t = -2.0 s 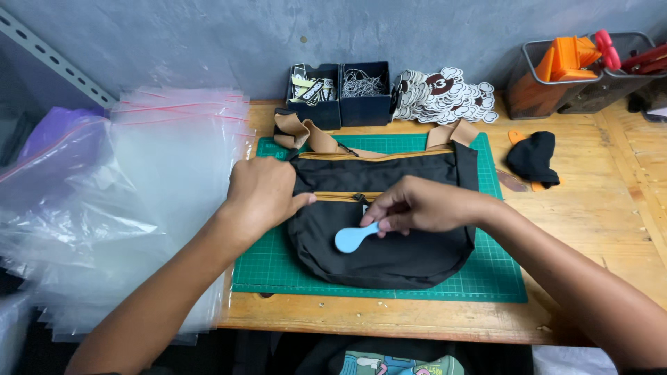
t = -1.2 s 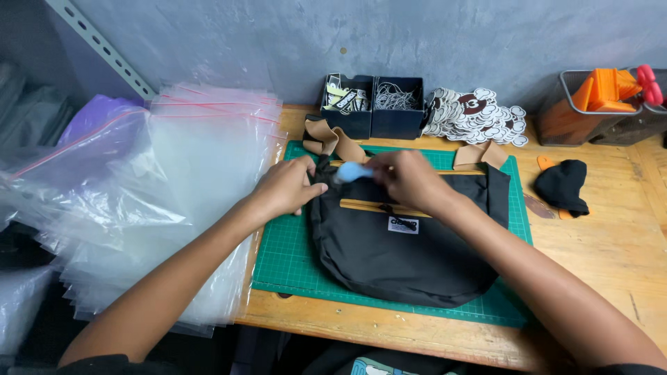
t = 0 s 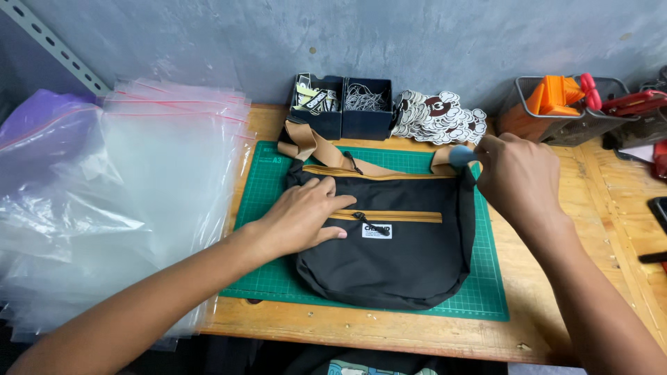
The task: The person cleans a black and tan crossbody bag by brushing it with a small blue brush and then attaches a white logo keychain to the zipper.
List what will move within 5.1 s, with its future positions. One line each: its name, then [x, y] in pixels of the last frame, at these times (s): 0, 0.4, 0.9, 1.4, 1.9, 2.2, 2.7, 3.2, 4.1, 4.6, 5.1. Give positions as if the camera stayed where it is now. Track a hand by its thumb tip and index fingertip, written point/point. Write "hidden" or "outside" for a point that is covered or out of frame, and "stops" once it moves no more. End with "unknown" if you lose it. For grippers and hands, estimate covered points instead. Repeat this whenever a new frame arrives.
black and tan crossbody bag: [381, 235] [383, 233] [382, 236] [380, 229] [390, 230] [390, 232] [382, 215] stops
small blue brush: [467, 156] [460, 154] [406, 166] [398, 149] [427, 169] [427, 162] [451, 145] [453, 144] [449, 147] [443, 152] [441, 159]
left hand: [344, 235]/[353, 200] [345, 234]/[354, 201] [316, 183]/[305, 170] [288, 164]/[283, 167] [301, 161]/[295, 161] [309, 162]/[291, 166] [274, 138]/[275, 143] [272, 137]/[271, 145] [268, 138]/[268, 144] [270, 136]/[259, 143] [277, 140]/[265, 143]
right hand: [488, 155]/[483, 160] [480, 153]/[474, 152] [427, 170]/[417, 162] [417, 162]/[414, 160] [431, 179]/[436, 167] [432, 176]/[438, 164] [452, 155]/[455, 150] [456, 153]/[459, 151] [452, 156]/[458, 156] [445, 163]/[456, 168] [442, 170]/[464, 180]

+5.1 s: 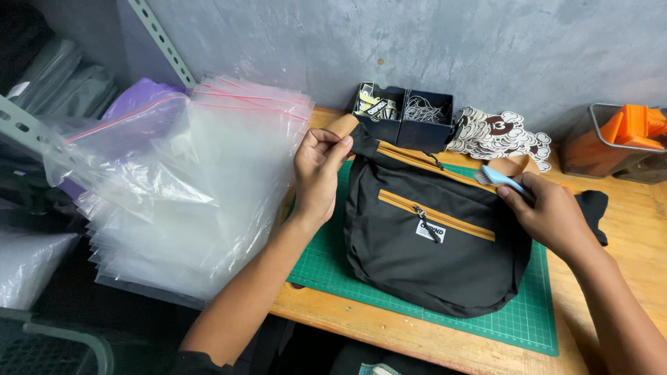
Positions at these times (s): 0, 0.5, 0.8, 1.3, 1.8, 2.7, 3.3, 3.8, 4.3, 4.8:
black and tan crossbody bag: [436, 227] [436, 232] [434, 233] [433, 236] [436, 241] [436, 250] stops
small blue brush: [502, 180] [376, 146] [379, 142] [393, 192] [387, 255] [466, 333] [519, 275] [547, 176] [455, 205] [507, 167]
left hand: [347, 140]/[336, 141] [347, 137]/[337, 146] [349, 137]/[338, 145] [356, 144]/[345, 143] [360, 181]/[342, 193] [390, 243]/[384, 220] [389, 242]/[387, 218] [391, 218]/[394, 202] [409, 248]/[415, 235] [398, 218]/[397, 217]
right hand: [502, 191]/[525, 205] [387, 149]/[384, 151] [392, 144]/[390, 143] [403, 192]/[400, 197] [395, 247]/[401, 253] [474, 323]/[473, 329] [540, 274]/[531, 275] [560, 187]/[565, 182] [469, 211]/[465, 206] [516, 176]/[519, 173]

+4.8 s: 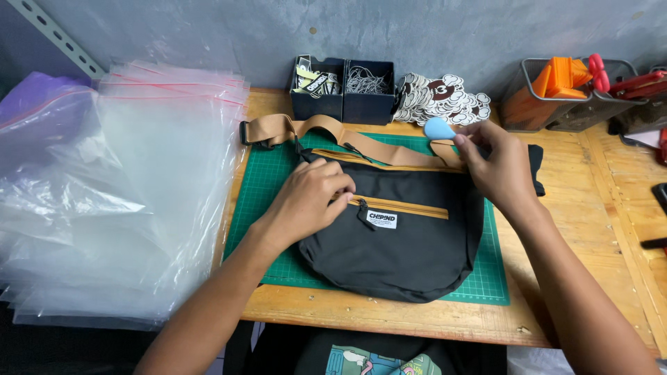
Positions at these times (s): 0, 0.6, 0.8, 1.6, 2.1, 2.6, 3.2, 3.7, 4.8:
black and tan crossbody bag: [388, 227] [386, 224] [387, 225] [360, 199] [374, 228] [381, 227] [378, 229] [376, 230] [379, 234]
small blue brush: [448, 131] [463, 133] [464, 131] [361, 82] [505, 166] [338, 190] [309, 269] [328, 209] [397, 225]
left hand: [347, 198]/[346, 197] [312, 165]/[286, 176] [308, 166]/[289, 178] [259, 125]/[302, 113] [314, 158]/[310, 146] [294, 173]/[280, 181] [284, 168]/[280, 182] [287, 168]/[284, 184] [345, 218]/[343, 191]
right hand: [458, 140]/[460, 136] [476, 137]/[472, 136] [478, 135]/[477, 136] [350, 107]/[333, 43] [514, 193]/[492, 162] [357, 190]/[343, 184] [320, 253]/[319, 262] [345, 205]/[335, 206] [421, 221]/[405, 223]

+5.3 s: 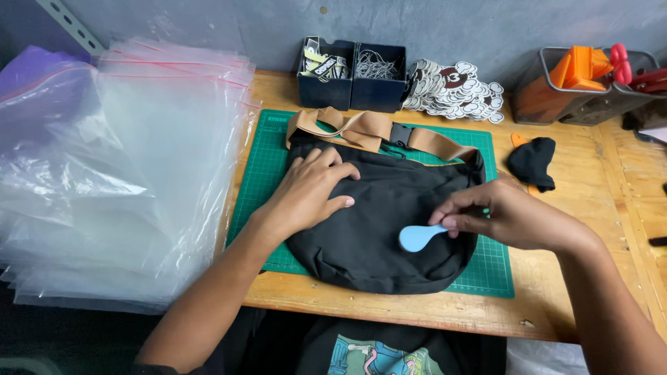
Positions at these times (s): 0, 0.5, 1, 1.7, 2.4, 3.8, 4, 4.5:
small blue brush: [427, 234] [497, 180] [482, 189] [499, 138] [382, 150] [364, 224] [370, 170] [348, 175]
left hand: [350, 202]/[355, 180] [376, 237]/[381, 183] [373, 234]/[379, 179] [373, 233]/[375, 188] [309, 170]/[306, 124] [291, 153]/[308, 125] [328, 206]/[332, 203] [309, 252]/[302, 264]
right hand: [445, 227]/[432, 227] [518, 176]/[519, 179] [503, 192]/[498, 185] [524, 149]/[515, 139] [400, 152]/[390, 147] [379, 203]/[375, 218] [362, 182]/[362, 172] [347, 181]/[352, 185]

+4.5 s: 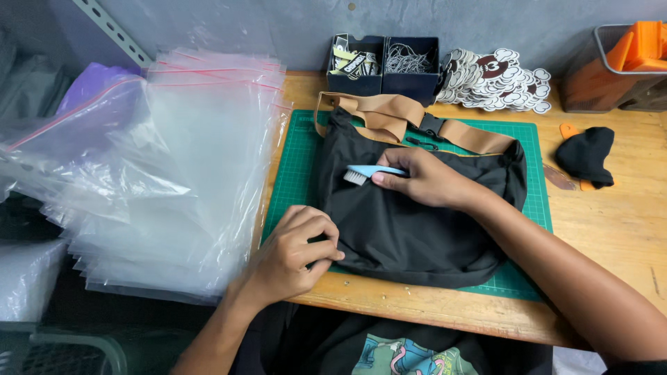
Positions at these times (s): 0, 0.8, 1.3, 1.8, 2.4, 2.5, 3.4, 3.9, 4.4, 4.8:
black and tan crossbody bag: [419, 213] [423, 209] [422, 200] [427, 198] [431, 196] [433, 198] [433, 200] [429, 199] [427, 199] [444, 202]
small blue brush: [375, 171] [383, 152] [388, 136] [354, 218] [391, 181] [384, 187] [375, 167] [461, 99] [540, 128] [554, 151]
left hand: [337, 249]/[330, 260] [345, 232]/[338, 244] [335, 211]/[339, 208] [335, 203]/[341, 218] [335, 211]/[329, 225] [335, 211]/[331, 221] [340, 189]/[330, 197] [345, 176]/[314, 207] [325, 190]/[305, 211] [413, 189]/[422, 183]
right hand: [374, 178]/[380, 181] [365, 165]/[382, 175] [365, 172]/[384, 116] [365, 218]/[363, 204] [378, 192]/[387, 190] [374, 195]/[379, 190] [379, 179]/[383, 166] [480, 110]/[473, 103] [557, 148]/[561, 131] [411, 116]/[394, 85]

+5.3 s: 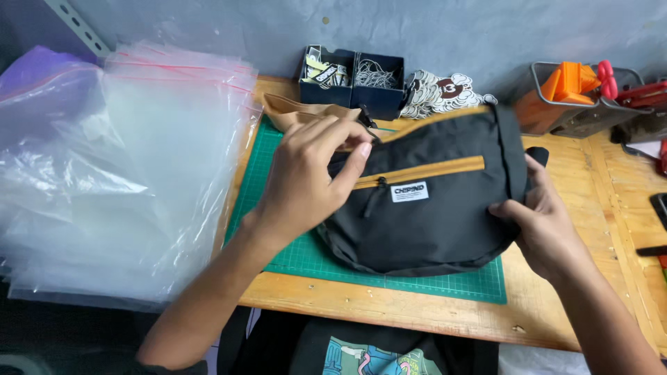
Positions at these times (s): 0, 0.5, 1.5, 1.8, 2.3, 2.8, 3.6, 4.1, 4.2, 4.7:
black and tan crossbody bag: [422, 196] [397, 222] [405, 233] [405, 237] [382, 227] [360, 220] stops
left hand: [363, 145]/[364, 149] [338, 174]/[331, 136] [367, 171]/[368, 163] [361, 174]/[359, 172] [340, 158]/[340, 153] [316, 156]/[317, 147] [399, 131]/[384, 139] [376, 59]/[373, 65] [369, 59]/[361, 65] [390, 35]/[397, 32]
right hand: [495, 207]/[508, 152] [483, 181]/[514, 193] [397, 165]/[398, 160] [405, 157]/[407, 165] [422, 156]/[425, 168] [466, 160]/[488, 178] [467, 141]/[471, 150] [400, 68]/[388, 68] [394, 72]/[387, 78] [380, 22]/[379, 24]

